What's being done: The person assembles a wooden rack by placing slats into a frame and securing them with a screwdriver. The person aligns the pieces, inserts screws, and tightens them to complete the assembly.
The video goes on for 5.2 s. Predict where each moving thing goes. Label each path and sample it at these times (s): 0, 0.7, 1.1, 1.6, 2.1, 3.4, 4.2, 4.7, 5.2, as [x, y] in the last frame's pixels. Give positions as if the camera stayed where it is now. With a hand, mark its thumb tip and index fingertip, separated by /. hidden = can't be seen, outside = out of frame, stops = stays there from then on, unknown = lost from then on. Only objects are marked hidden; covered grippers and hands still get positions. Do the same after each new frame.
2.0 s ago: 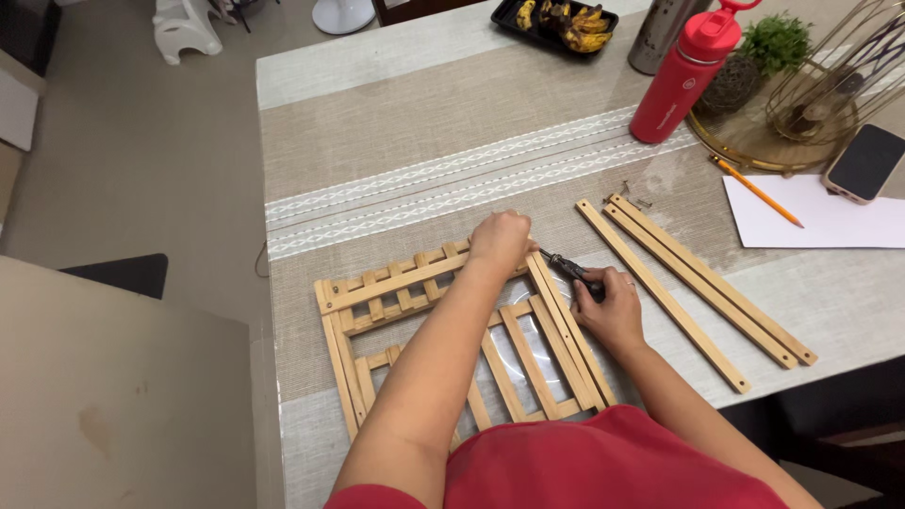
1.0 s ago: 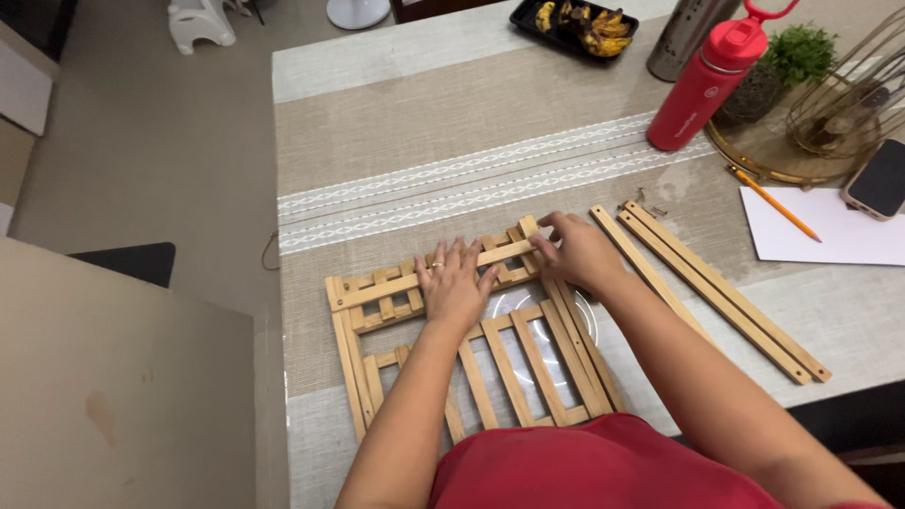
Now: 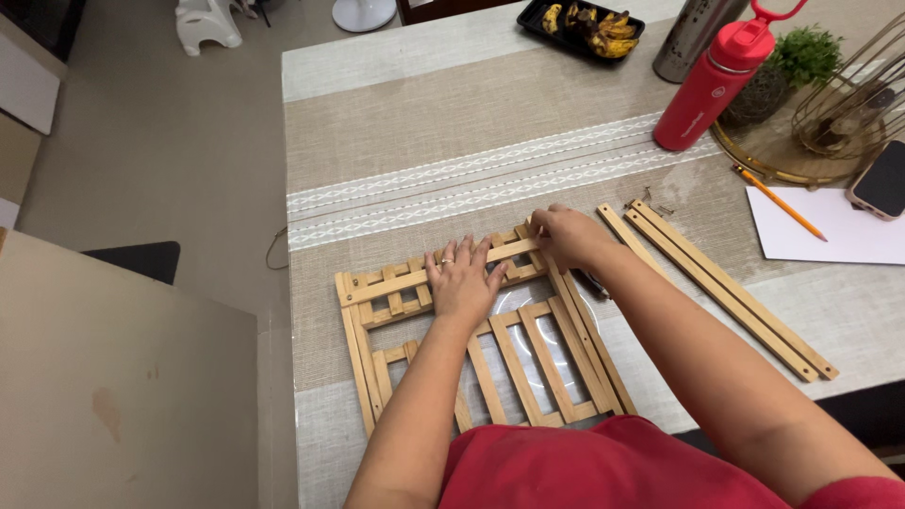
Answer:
black-handled screwdriver: [591, 284] [591, 284] [591, 284] [591, 284] [591, 284] [458, 226] [435, 220] [438, 228] [443, 217]
slatted wooden rack: [486, 345] [486, 345] [486, 345] [486, 345] [482, 345] [541, 314] stops
left hand: [504, 264]/[486, 237] [507, 261]/[489, 235] [511, 263]/[493, 236] [516, 262]/[498, 231] [380, 301]/[347, 286] [442, 257]/[425, 233] [444, 256]/[427, 232] [448, 259]/[429, 234] [446, 258]/[431, 238]
right hand: [537, 244]/[536, 232] [537, 227]/[545, 223] [624, 196]/[630, 192] [686, 226]/[687, 217] [623, 255]/[619, 234] [476, 226]/[449, 216] [425, 225]/[427, 218] [429, 226]/[427, 220] [412, 212]/[423, 214]

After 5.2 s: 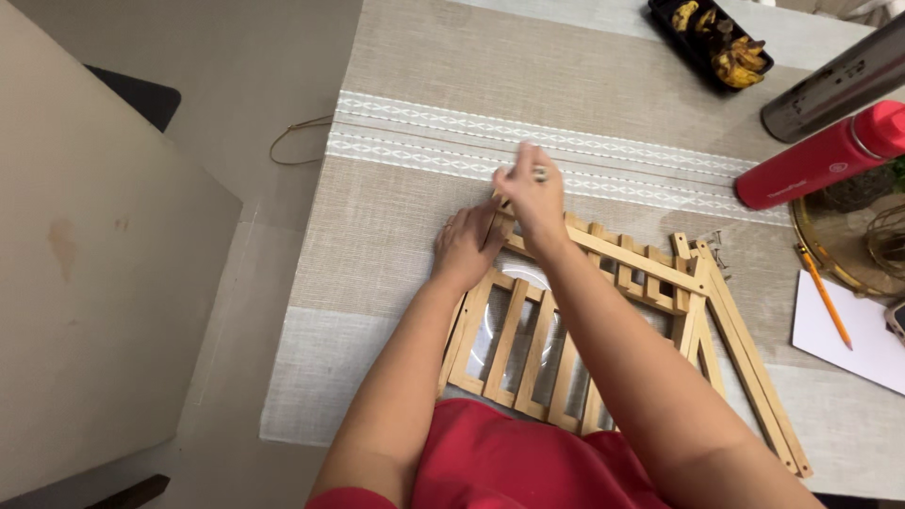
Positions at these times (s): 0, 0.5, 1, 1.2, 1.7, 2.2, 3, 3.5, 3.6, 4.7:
black-handled screwdriver: [520, 187] [511, 184] [525, 176] [532, 188] [532, 188] [530, 183] [519, 179] [541, 174] [538, 179] [510, 178]
left hand: [504, 229]/[494, 201] [508, 234]/[494, 214] [506, 233]/[499, 191] [526, 204]/[541, 161] [555, 197]/[536, 184] [560, 193]/[569, 172] [558, 173]/[534, 157] [565, 184]/[561, 166] [562, 196]/[550, 174] [530, 197]/[516, 173]
right hand: [496, 168]/[507, 176] [498, 178]/[518, 174] [509, 177]/[535, 168] [519, 197]/[545, 176] [533, 211]/[534, 193] [519, 256]/[532, 211] [523, 261]/[531, 214] [528, 279]/[529, 213] [528, 280]/[528, 219] [524, 186]/[529, 171]

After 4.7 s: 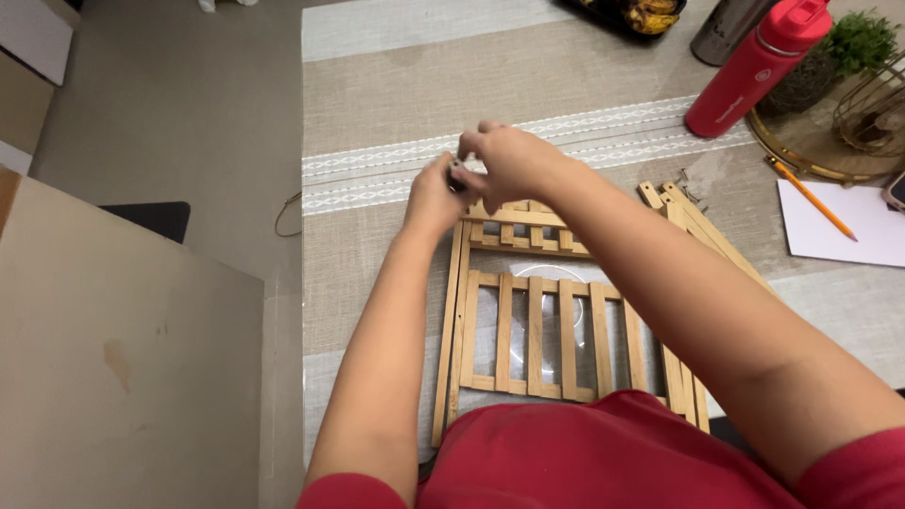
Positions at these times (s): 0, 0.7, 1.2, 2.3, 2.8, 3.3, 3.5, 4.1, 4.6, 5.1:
black-handled screwdriver: [457, 180] [472, 172] [460, 180] [470, 175] [458, 173] [459, 170] [463, 168] [460, 164] [461, 168] [477, 176]
left hand: [480, 191]/[462, 174] [480, 184]/[463, 177] [483, 192]/[463, 179] [479, 191]/[471, 164] [486, 182]/[474, 145] [482, 151]/[466, 150] [474, 165]/[470, 146] [486, 148]/[477, 152] [474, 165]/[469, 151] [476, 188]/[465, 179]
right hand: [460, 183]/[463, 168] [469, 171]/[478, 150] [457, 173]/[467, 165] [462, 186]/[471, 158] [494, 189]/[488, 155] [615, 271]/[611, 246] [617, 274]/[611, 250] [591, 279]/[581, 259] [500, 218]/[497, 181] [462, 174]/[479, 171]

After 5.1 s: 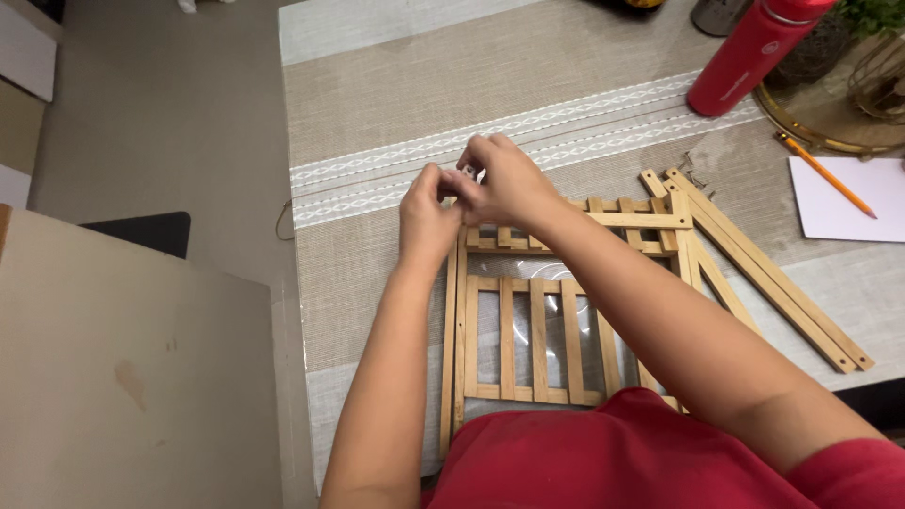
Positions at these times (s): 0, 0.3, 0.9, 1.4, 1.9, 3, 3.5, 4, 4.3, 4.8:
left hand: [468, 194]/[456, 185] [465, 188]/[447, 151] [467, 196]/[458, 177] [466, 198]/[459, 188] [466, 196]/[463, 190] [475, 194]/[467, 178] [478, 195]/[466, 186] [474, 194]/[467, 184] [471, 188]/[465, 172] [479, 189]/[469, 175]
right hand: [450, 181]/[469, 176] [456, 189]/[434, 165] [456, 184]/[463, 159] [450, 190]/[447, 173] [450, 190]/[447, 159] [465, 179]/[464, 167] [456, 193]/[446, 163] [457, 177]/[458, 166] [456, 165]/[468, 152] [457, 164]/[462, 148]

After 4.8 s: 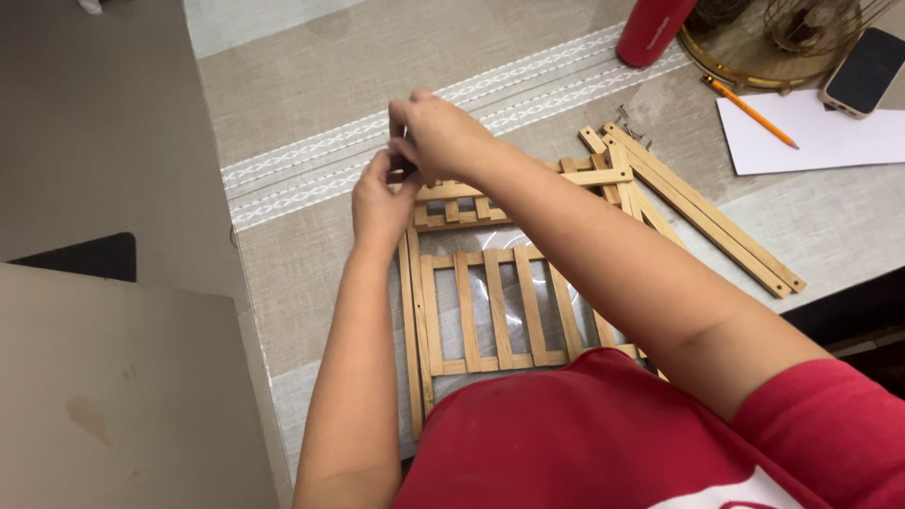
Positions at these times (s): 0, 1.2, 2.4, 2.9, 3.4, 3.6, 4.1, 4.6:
left hand: [421, 171]/[409, 158] [416, 177]/[405, 162] [410, 177]/[397, 160] [408, 174]/[393, 163] [407, 172]/[399, 154] [400, 171]/[392, 152] [416, 176]/[401, 162] [411, 164]/[398, 120]
right hand: [393, 148]/[397, 131] [392, 174]/[387, 162] [408, 183]/[384, 158] [388, 158]/[392, 147] [409, 175]/[383, 157] [401, 159]/[375, 147] [394, 159]/[392, 136] [421, 147]/[404, 119]

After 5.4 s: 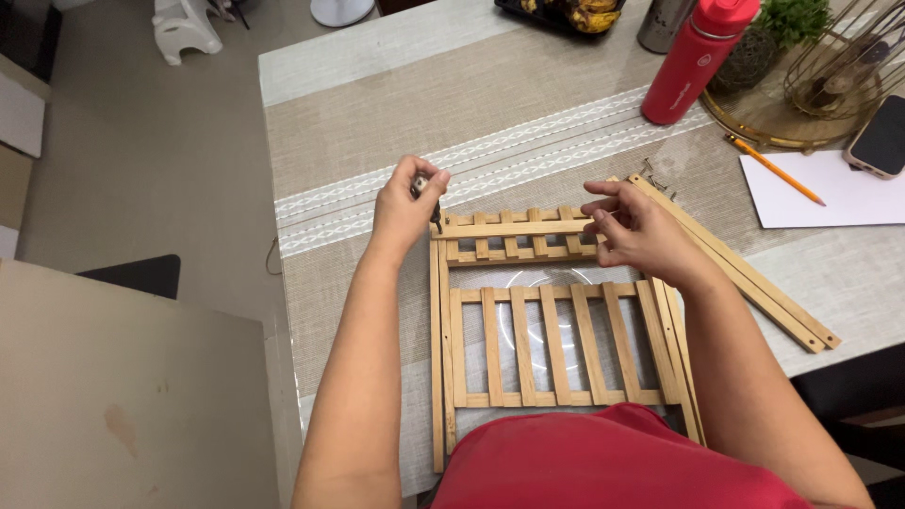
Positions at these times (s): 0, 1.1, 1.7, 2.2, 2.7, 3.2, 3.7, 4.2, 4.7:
left hand: [448, 176]/[437, 183] [437, 187]/[440, 163] [446, 196]/[432, 191] [456, 199]/[433, 202] [435, 194]/[433, 173] [459, 207]/[432, 197] [440, 214]/[434, 197] stops
right hand: [594, 214]/[586, 190] [587, 221]/[581, 199] [586, 221]/[579, 201] [578, 223]/[570, 203] [578, 223]/[568, 203] [524, 216]/[515, 201] [430, 202]/[427, 197] [437, 210]/[427, 188] [432, 216]/[429, 179]

